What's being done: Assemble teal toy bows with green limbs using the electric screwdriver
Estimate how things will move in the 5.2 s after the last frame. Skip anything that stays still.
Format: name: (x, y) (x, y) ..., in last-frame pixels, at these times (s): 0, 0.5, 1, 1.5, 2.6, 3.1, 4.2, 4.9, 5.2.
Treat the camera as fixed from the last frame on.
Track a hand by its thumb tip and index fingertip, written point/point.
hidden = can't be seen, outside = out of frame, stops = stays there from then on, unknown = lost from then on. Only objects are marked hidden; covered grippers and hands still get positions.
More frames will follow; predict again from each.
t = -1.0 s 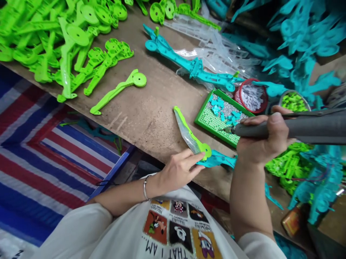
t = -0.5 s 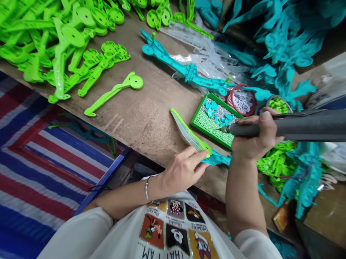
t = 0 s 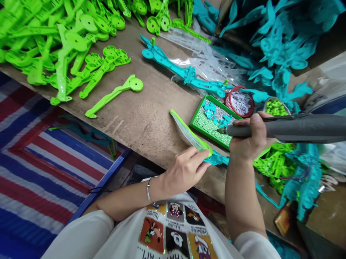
gray electric screwdriver: (287, 129) (289, 130) (273, 128) (269, 122) (259, 166) (272, 124) (235, 123) (263, 117) (263, 116)
left hand: (209, 163)/(211, 152) (209, 163)/(209, 152) (191, 169)/(193, 152) (191, 166)/(193, 152) (191, 165)/(192, 153) (195, 169)/(193, 149) stops
right hand: (257, 115)/(261, 115) (262, 117)/(265, 116) (240, 117)/(241, 116) (233, 115)/(235, 114) (202, 163)/(207, 159) (236, 116)/(237, 116) (189, 125)/(188, 125) (227, 110)/(229, 107) (225, 112)/(229, 111)

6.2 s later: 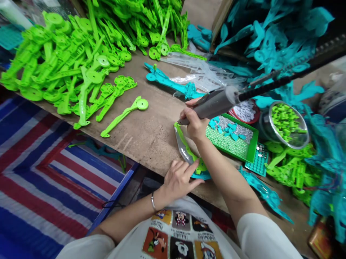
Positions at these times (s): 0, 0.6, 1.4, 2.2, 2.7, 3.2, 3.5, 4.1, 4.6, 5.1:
gray electric screwdriver: (214, 105) (255, 113) (305, 150) stops
teal bow body with green limb: (244, 176) (244, 176) (230, 176) (226, 174) (223, 173) (221, 172) (210, 170) (203, 169) stops
green bow limb half: hidden hidden hidden (324, 161) outside (328, 218) (273, 199) (258, 197) (264, 197) (248, 194)
left hand: (203, 180)/(199, 160) (202, 177)/(198, 161) (190, 170)/(194, 157) (186, 170)/(195, 157) (198, 172)/(208, 159) (217, 184)/(228, 164) (203, 183)/(215, 162) (197, 183)/(208, 162) (195, 183)/(208, 164) (195, 183)/(207, 165)
right hand: (185, 106)/(187, 106) (207, 115)/(208, 108) (283, 177)/(275, 164) (294, 158)/(305, 153) outside outside/(345, 214) (294, 192)/(284, 195) (268, 190)/(278, 191) (238, 209)/(233, 204) (251, 179)/(251, 177)

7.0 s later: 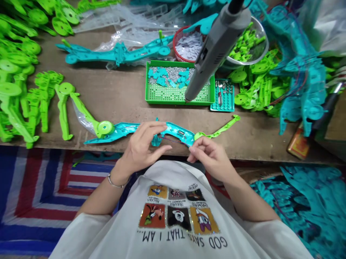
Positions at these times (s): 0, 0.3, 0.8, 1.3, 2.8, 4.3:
teal bow body with green limb: (157, 131) (157, 130) (161, 132) (161, 132) (146, 129) (140, 127)
green bow limb half: (217, 132) (217, 132) (217, 132) (217, 132) (206, 139) (201, 140)
thin red and blue wires: (184, 153) (195, 146) (191, 150) (200, 138) (193, 118) (176, 118)
left hand: (171, 148)/(171, 126) (189, 140)/(192, 138) (186, 154)/(188, 151) (209, 167)/(198, 155) (201, 161)/(201, 143) (195, 164)/(198, 144)
right hand: (188, 148)/(191, 152) (206, 138)/(200, 137) (189, 149)/(191, 143) (203, 139)/(204, 133) (211, 136)/(214, 130) (202, 142)/(197, 139)

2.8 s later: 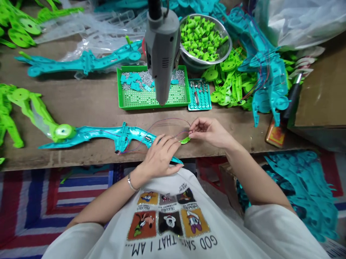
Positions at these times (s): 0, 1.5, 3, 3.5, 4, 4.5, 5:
thin red and blue wires: (170, 120) (155, 122) (159, 121) (158, 121) stops
left hand: (183, 163)/(182, 144) (179, 166)/(180, 145) (178, 167)/(181, 141) (179, 166)/(181, 142) (178, 168)/(184, 149) stops
right hand: (187, 137)/(191, 130) (181, 143)/(176, 141) (187, 141)/(186, 142) (193, 140)/(194, 141) (196, 137)/(195, 137) (199, 133)/(196, 134) (198, 135)/(196, 132)

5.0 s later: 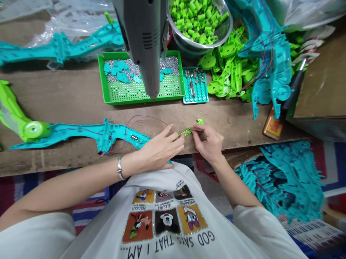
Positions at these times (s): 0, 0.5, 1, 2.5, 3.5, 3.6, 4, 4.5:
green bow limb half: (187, 132) (186, 132) (177, 139) (179, 136) stops
thin red and blue wires: (148, 116) (149, 116) (137, 120) (167, 142) (151, 141) (153, 141) (149, 139) (143, 145)
left hand: (174, 166)/(180, 146) (176, 167)/(179, 145) (173, 132)/(170, 135) (159, 143)/(159, 146) (144, 141)/(144, 142) (146, 140)/(144, 142) (144, 144)/(146, 146) (139, 146)/(140, 149)
right hand: (195, 131)/(192, 128) (195, 138)/(188, 133) (181, 136)/(176, 137) (176, 138)/(167, 144) (172, 143)/(166, 145) (172, 143)/(166, 145) (168, 143)/(153, 140) (154, 147)/(144, 146)

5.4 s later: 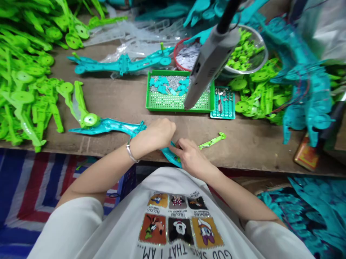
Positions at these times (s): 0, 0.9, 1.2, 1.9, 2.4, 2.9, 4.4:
green bow limb half: (204, 145) (196, 144) stops
clear plastic limb insert: hidden hidden hidden hidden (219, 143) (208, 154) (198, 148)
thin red and blue wires: (173, 142) (169, 141) (166, 139) (159, 139) (154, 129) stops
left hand: (165, 136)/(169, 134) (164, 133)/(163, 138) (163, 132)/(163, 137) (160, 144)/(161, 142) (201, 171)/(202, 162) (190, 173)/(191, 158) (185, 166)/(187, 145)
right hand: (177, 151)/(169, 147) (228, 121)/(221, 117) (281, 94)/(273, 91) unknown

